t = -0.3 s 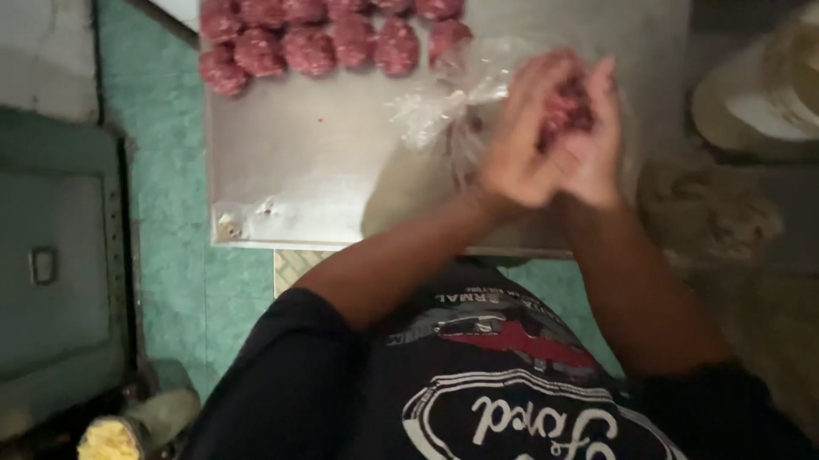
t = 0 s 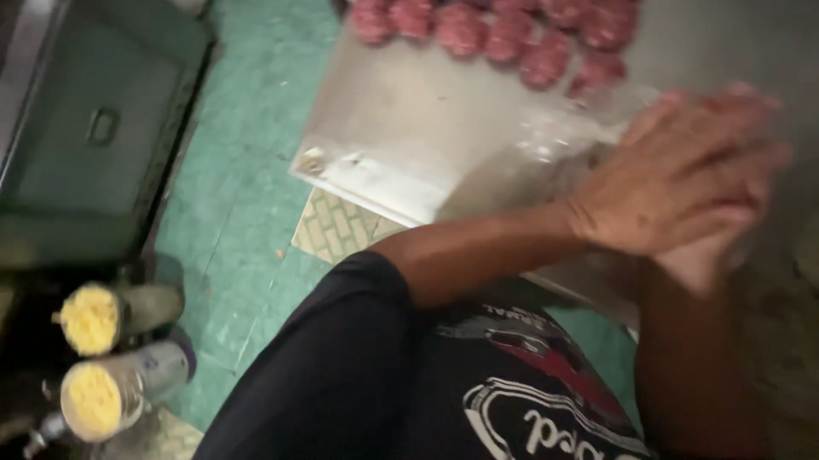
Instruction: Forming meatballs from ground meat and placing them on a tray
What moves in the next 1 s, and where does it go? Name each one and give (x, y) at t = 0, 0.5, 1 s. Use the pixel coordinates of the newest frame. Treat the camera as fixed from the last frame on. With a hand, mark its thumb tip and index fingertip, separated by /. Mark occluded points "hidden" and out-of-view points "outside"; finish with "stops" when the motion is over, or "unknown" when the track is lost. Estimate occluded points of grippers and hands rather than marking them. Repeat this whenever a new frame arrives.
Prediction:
left hand: (749, 211)/(775, 166) (534, 147)/(537, 117) (140, 220)/(130, 200)

